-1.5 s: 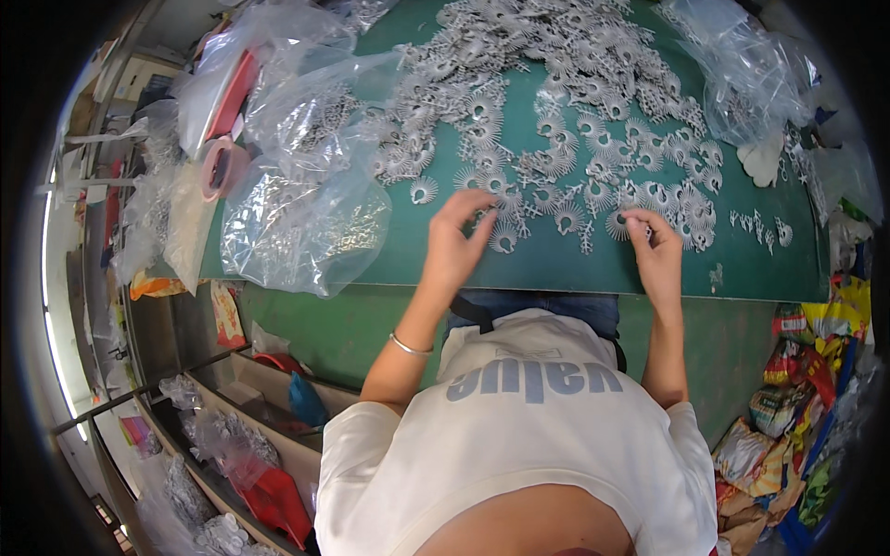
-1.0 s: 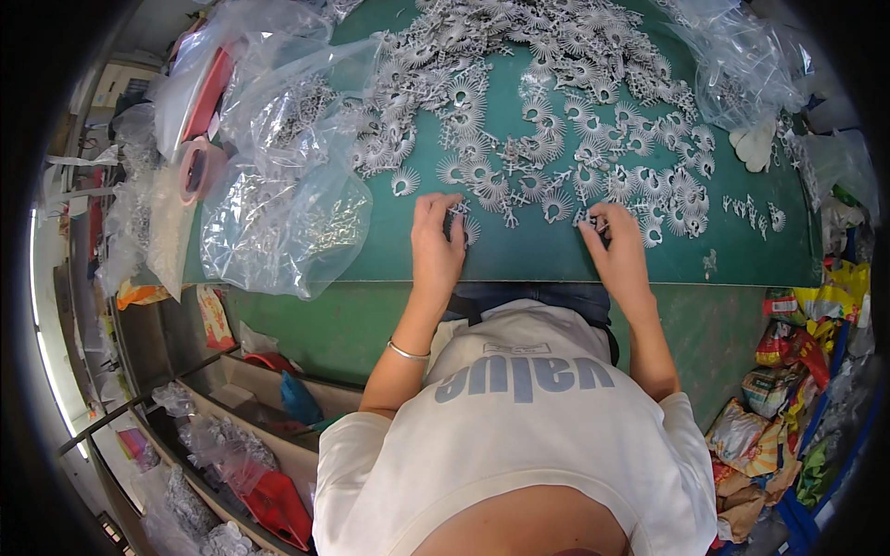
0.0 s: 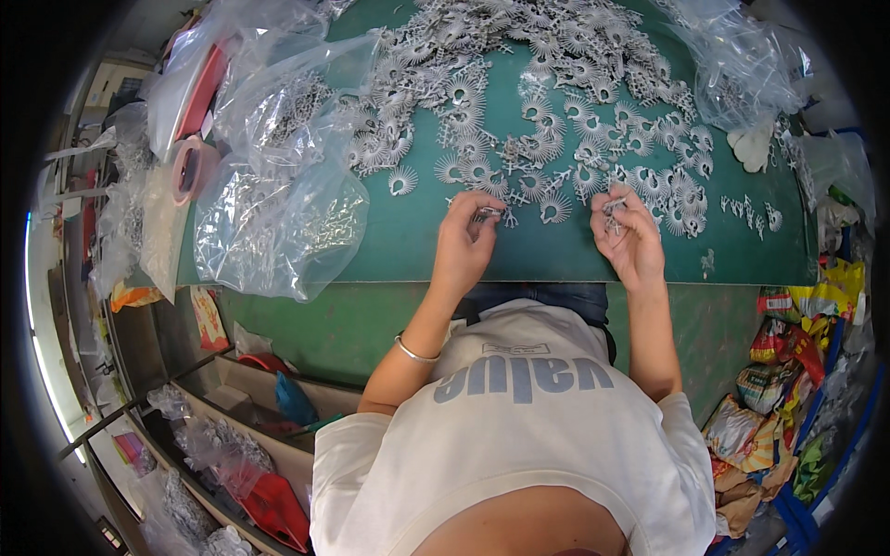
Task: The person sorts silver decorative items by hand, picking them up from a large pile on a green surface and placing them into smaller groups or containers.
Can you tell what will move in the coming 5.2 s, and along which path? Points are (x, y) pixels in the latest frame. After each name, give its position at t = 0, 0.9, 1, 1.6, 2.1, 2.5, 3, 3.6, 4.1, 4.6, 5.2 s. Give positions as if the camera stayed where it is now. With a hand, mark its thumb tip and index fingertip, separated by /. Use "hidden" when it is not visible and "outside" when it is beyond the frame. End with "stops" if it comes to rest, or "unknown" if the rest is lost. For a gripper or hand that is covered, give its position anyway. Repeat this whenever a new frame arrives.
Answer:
bunch of small silver cross charms: (485, 214) hidden hidden (470, 212) (464, 196) (510, 186) (508, 192) (497, 210) (444, 217) hidden hidden
handful of small silver charms: (613, 214) (603, 185) (599, 186) (594, 189) (548, 160) (568, 171) (596, 188) hidden hidden hidden (561, 161)
left hand: (499, 223)/(499, 206) (514, 219)/(507, 200) (515, 223)/(507, 203) (499, 209)/(500, 200) (455, 172)/(470, 184) (522, 191)/(529, 169) (515, 203)/(521, 169) (511, 221)/(510, 182) (445, 213)/(454, 196) (473, 179)/(469, 158) (502, 195)/(495, 174)
right hand: (612, 207)/(606, 194) (578, 182)/(575, 171) (572, 183)/(572, 170) (596, 166)/(581, 157) (526, 163)/(530, 150) (535, 192)/(536, 181) (570, 176)/(566, 176) (525, 192)/(518, 195) (353, 85)/(345, 106) (535, 161)/(535, 140) (532, 167)/(546, 165)

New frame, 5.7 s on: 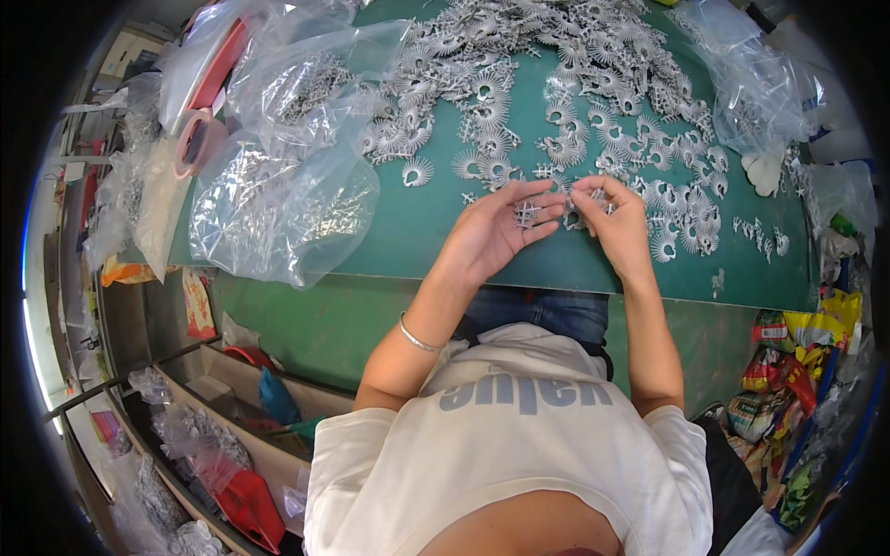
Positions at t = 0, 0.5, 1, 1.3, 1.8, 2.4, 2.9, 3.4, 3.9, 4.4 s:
bunch of small silver cross charms: (526, 214) (522, 196) (517, 177) (523, 182) (533, 191) (544, 202) (598, 241) (593, 236) (576, 266) (569, 272)
handful of small silver charms: (602, 200) (624, 203) (647, 207) (667, 201) (694, 191) (678, 178) (646, 247) (670, 261) (670, 232) (669, 205)
left hand: (517, 179)/(549, 184) (535, 182)/(531, 159) (515, 164)/(527, 155) (518, 163)/(525, 151) (553, 163)/(546, 148) (556, 171)/(571, 179) (617, 207)/(629, 219) (595, 201)/(617, 213) (590, 247)/(599, 233) (581, 254)/(590, 238)
right hand: (579, 194)/(579, 191) (597, 200)/(605, 186) (648, 172)/(645, 189) (555, 148)/(561, 136) (689, 157)/(678, 150) (653, 170)/(654, 163) (618, 232)/(622, 222) (683, 227)/(668, 228) (614, 167)/(624, 165) (646, 197)/(644, 181)

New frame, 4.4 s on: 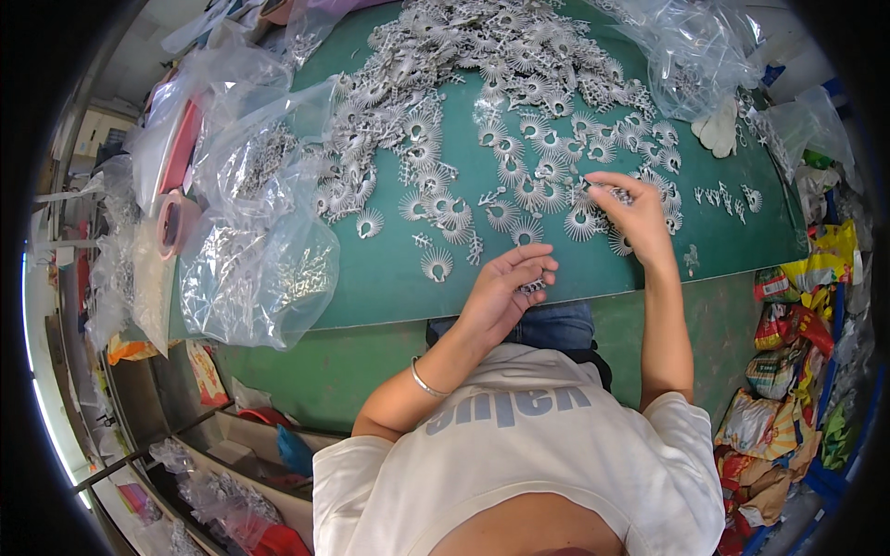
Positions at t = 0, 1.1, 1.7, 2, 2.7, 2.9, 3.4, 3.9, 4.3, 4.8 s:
bunch of small silver cross charms: (531, 286) (515, 302) (523, 304) (532, 305) (538, 302) (552, 280) (576, 268) (574, 271) hidden hidden
handful of small silver charms: (620, 196) hidden (673, 234) (663, 234) (638, 234) (616, 251) (610, 264) (610, 271) (628, 234) (646, 195)
left hand: (539, 267)/(547, 249) (524, 277)/(539, 271) (530, 281)/(546, 274) (540, 283)/(553, 277) (532, 265)/(562, 270) (532, 244)/(567, 243) (539, 240)/(571, 213) (531, 237)/(572, 203) (610, 278)/(620, 228) (553, 241)/(533, 186)
right hand: (595, 195)/(591, 178) (616, 221)/(618, 205) (682, 205)/(667, 200) (626, 209)/(639, 202) (657, 209)/(629, 194) (645, 221)/(614, 213) (648, 252)/(621, 225) (653, 261)/(629, 222) (604, 252)/(588, 224) (653, 169)/(641, 156)

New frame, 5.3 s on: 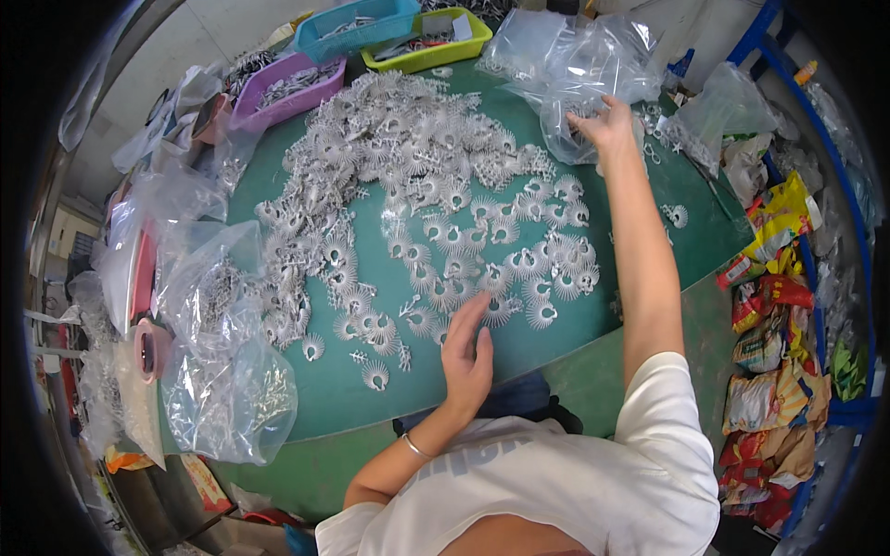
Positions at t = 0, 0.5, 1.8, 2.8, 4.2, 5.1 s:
small silver metal scraps: hidden hidden hidden (520, 280) (491, 324) hidden
cluster of silver fan-shaped ornaments: (553, 270) (553, 270) (568, 262) (548, 286) (508, 293) (508, 293)
left hand: (484, 329)/(486, 299) (516, 320)/(522, 302) (546, 281)/(545, 266) (504, 276)/(521, 272) (474, 327)/(487, 319) (466, 329)/(477, 312)
right hand: (598, 93)/(585, 95) (594, 289)/(595, 265) (581, 278)/(583, 253) (558, 297)/(551, 275) (504, 322)/(496, 319) (488, 269)/(487, 261)

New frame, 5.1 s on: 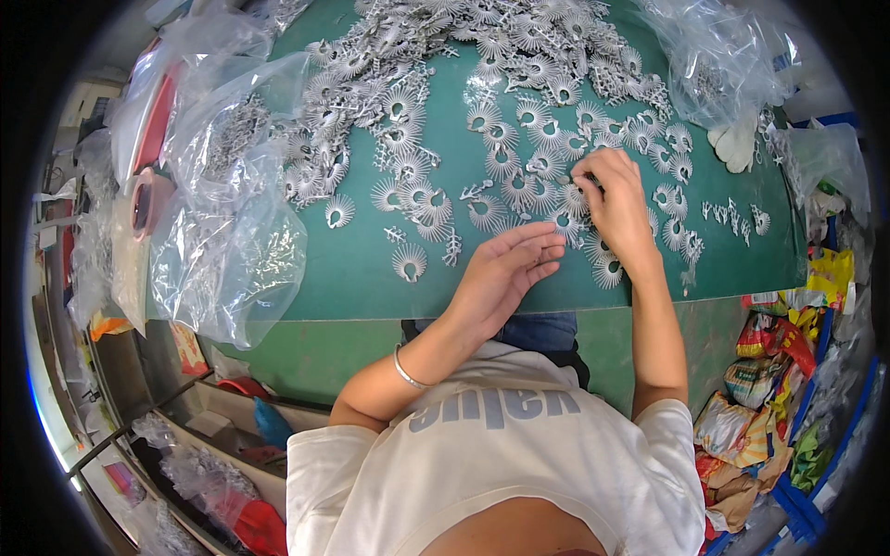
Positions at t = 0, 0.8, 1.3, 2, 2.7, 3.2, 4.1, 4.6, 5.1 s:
small silver metal scraps: hidden hidden (573, 184) hidden hidden hidden hidden hidden (633, 138)
cluster of silver fan-shaped ornaments: (581, 222) (581, 222) (581, 222) (606, 206) (584, 224) stops
few small silver pieces: hidden hidden hidden (422, 215) hidden hidden hidden hidden (455, 221)
left hand: (538, 241)/(552, 225) (511, 233)/(512, 215) (489, 178)/(485, 175) (408, 195)/(413, 205) (442, 170)/(443, 153) (404, 150)/(399, 148) (438, 174)/(430, 173) (462, 197)/(480, 201) (481, 216)/(494, 217)
right hand: (579, 183)/(581, 174) (565, 186)/(568, 170) (570, 184)/(559, 163) (544, 218)/(541, 210) (546, 160)/(545, 148) (564, 168)/(581, 151) (591, 152)/(598, 156) (608, 143)/(608, 127) (640, 123)/(630, 132)

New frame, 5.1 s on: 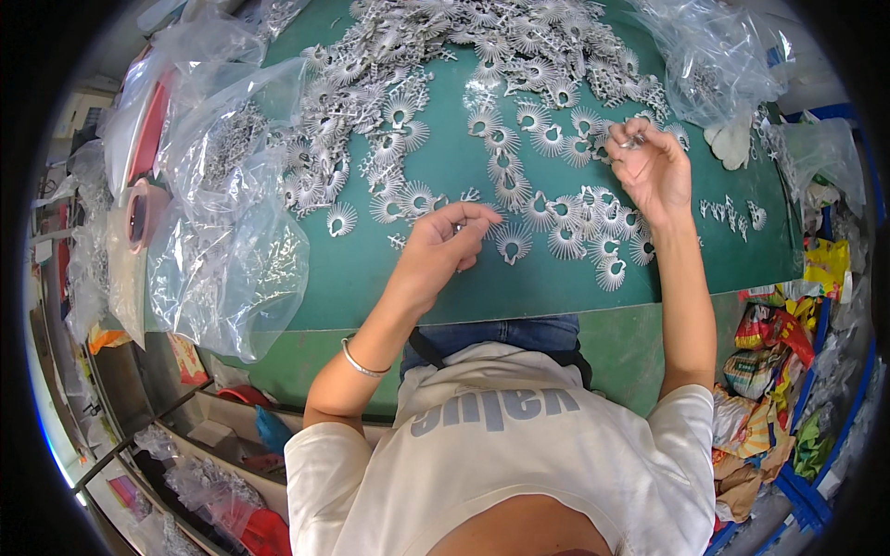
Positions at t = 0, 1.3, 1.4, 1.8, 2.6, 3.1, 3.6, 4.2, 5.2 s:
small silver metal scraps: (633, 140) hidden hidden hidden hidden hidden (494, 76) (469, 83) hidden
few small silver pieces: (459, 227) hidden hidden (386, 278) hidden hidden hidden hidden hidden
left hand: (486, 221)/(498, 222) (401, 262)/(394, 251) (398, 248)/(392, 237) (374, 246)/(397, 227) (361, 279)/(359, 267) (366, 281)/(363, 268) (363, 278)/(364, 266) (365, 277)/(365, 264) (360, 282)/(358, 269)
right hand: (640, 125)/(630, 134) (492, 248)/(480, 220) (455, 249)/(443, 217) (489, 239)/(484, 210) (483, 41)/(489, 66) (454, 87)/(457, 79) (485, 45)/(473, 51) (466, 62)/(432, 48) outside

